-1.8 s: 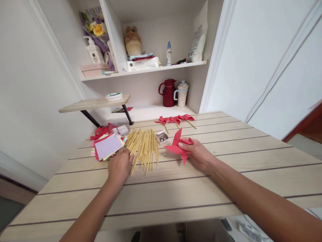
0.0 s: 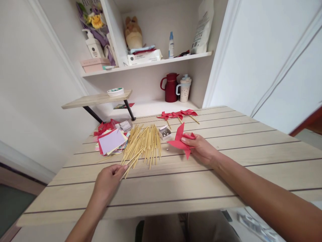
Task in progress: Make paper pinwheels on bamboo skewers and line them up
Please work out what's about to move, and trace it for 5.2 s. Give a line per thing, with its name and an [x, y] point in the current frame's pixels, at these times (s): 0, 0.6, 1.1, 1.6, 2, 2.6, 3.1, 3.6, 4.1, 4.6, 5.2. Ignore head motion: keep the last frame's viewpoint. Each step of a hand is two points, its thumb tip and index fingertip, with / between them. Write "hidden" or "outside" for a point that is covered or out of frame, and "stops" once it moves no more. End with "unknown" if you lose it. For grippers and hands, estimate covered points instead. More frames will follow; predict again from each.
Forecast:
red paper pinwheel: [182, 142] [182, 141] [181, 141] [182, 142] [181, 141] [185, 137] [197, 129] [211, 120] [202, 131] [196, 143] [198, 146]
bamboo skewer: [132, 159] [129, 162] [130, 162] [140, 175] [142, 172] [141, 133] [179, 132] [180, 143] [173, 136] [170, 135] [177, 139]
left hand: [129, 166]/[123, 176] [120, 162]/[121, 168] [119, 175]/[120, 181] [133, 169]/[142, 165] [142, 171]/[146, 175] [143, 127]/[141, 132] [182, 131]/[181, 142] [182, 135]/[186, 143] [176, 134]/[178, 138] [169, 141]/[174, 134] [166, 145]/[178, 138]
right hand: [181, 139]/[181, 139] [181, 139]/[182, 138] [181, 139]/[184, 138] [180, 139]/[183, 138] [180, 138]/[184, 136] [184, 134]/[185, 134] [199, 126]/[195, 127] [212, 118]/[209, 120] [206, 125]/[204, 125] [205, 140]/[200, 140] [207, 142]/[200, 142]

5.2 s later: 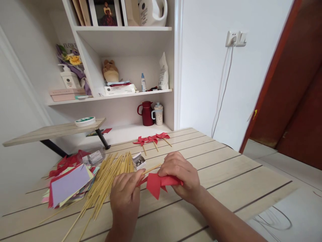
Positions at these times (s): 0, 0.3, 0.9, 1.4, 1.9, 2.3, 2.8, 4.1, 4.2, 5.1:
left hand: [134, 181]/[145, 172] [131, 183]/[143, 172] [140, 180]/[147, 172] [137, 181]/[146, 172] [135, 180]/[143, 171] [142, 173]/[146, 169] [146, 173]/[147, 177] [145, 181]/[149, 173] [145, 180]/[149, 174] [144, 183]/[147, 177]
right hand: [164, 176]/[159, 177] [163, 174]/[159, 176] [165, 171]/[161, 174] [165, 171]/[162, 174] [164, 172]/[161, 175] [164, 169]/[163, 173] [165, 169]/[163, 173] [166, 173]/[163, 175] stops

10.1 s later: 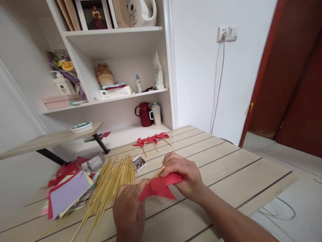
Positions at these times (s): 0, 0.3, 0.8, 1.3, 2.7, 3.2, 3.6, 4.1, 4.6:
red paper pinwheel: [159, 186] [160, 188] [159, 189] [161, 190] [150, 162] [153, 164] [152, 164] [120, 164] [121, 162]
bamboo skewer: [148, 182] [148, 185] [148, 186] [150, 191] [147, 186] [146, 186] [149, 187] [129, 187] [130, 187]
left hand: [139, 193]/[148, 180] [137, 196]/[144, 183] [136, 197]/[145, 187] [139, 199]/[148, 188] [148, 177]/[151, 179] [150, 180]/[151, 180] [149, 180]/[150, 186] [128, 178]/[128, 176] [130, 176]/[128, 177]
right hand: [164, 178]/[162, 178] [164, 176]/[162, 180] [165, 179]/[172, 179] [169, 182]/[164, 178] [172, 148]/[171, 136] [163, 156]/[155, 149] [172, 146]/[166, 137] [140, 190]/[140, 190] [144, 177]/[142, 186]

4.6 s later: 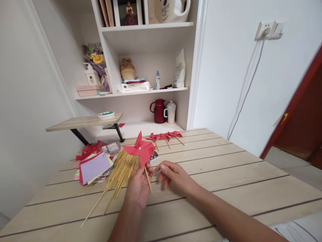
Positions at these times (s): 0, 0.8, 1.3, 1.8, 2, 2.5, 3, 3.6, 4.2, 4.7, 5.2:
red paper pinwheel: [140, 149] [154, 152] [162, 154] [165, 156] [168, 157] [162, 156] [160, 154] [171, 163] [174, 168] [173, 168] [174, 165]
bamboo skewer: [146, 172] [153, 177] [157, 179] [159, 181] [161, 181] [154, 176] [152, 163] [160, 166] [159, 167] [159, 168] [162, 166]
left hand: [147, 163]/[145, 163] [158, 168]/[154, 171] [164, 170]/[163, 171] [166, 173]/[164, 177] [167, 173]/[167, 177] [162, 171]/[160, 174] [153, 166]/[152, 166] [160, 169]/[160, 167] stops
right hand: [160, 166]/[156, 174] [171, 157]/[170, 150] [170, 160]/[168, 156] [170, 160]/[170, 162] [170, 160]/[171, 163] [178, 150]/[175, 145] [181, 151]/[180, 140] [173, 163]/[169, 158] [172, 165]/[170, 167] [174, 164]/[168, 166] [174, 163]/[170, 167]

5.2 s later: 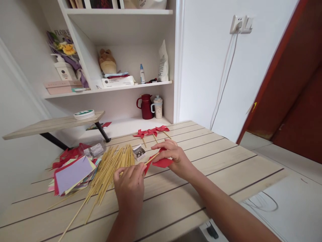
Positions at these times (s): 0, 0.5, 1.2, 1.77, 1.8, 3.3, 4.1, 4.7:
red paper pinwheel: [158, 161] [153, 159] [151, 163] [154, 158] [154, 158] [154, 158] [156, 177] [153, 173]
bamboo skewer: [145, 164] [142, 165] [139, 169] [142, 164] [143, 164] [133, 165] [137, 168] [140, 171]
left hand: [143, 167]/[145, 166] [140, 167]/[144, 164] [139, 168]/[144, 176] [142, 167]/[143, 165] [143, 167]/[144, 165] [133, 166]/[133, 167] [133, 175]/[132, 181] [136, 178]/[138, 168]
right hand: [158, 159]/[154, 163] [157, 165]/[156, 137] [157, 157]/[162, 154] [166, 144]/[165, 135] [164, 145]/[164, 137] [157, 159]/[154, 152] [167, 173]/[155, 166] [168, 169]/[155, 158]

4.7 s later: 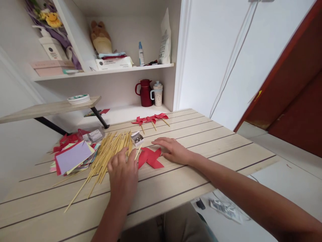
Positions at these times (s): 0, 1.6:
red paper pinwheel: [149, 157] [141, 148]
bamboo skewer: [137, 155] [127, 171]
left hand: [134, 161]/[135, 152] [137, 148]/[137, 145]
right hand: [165, 154]/[152, 144] [144, 144]/[147, 146]

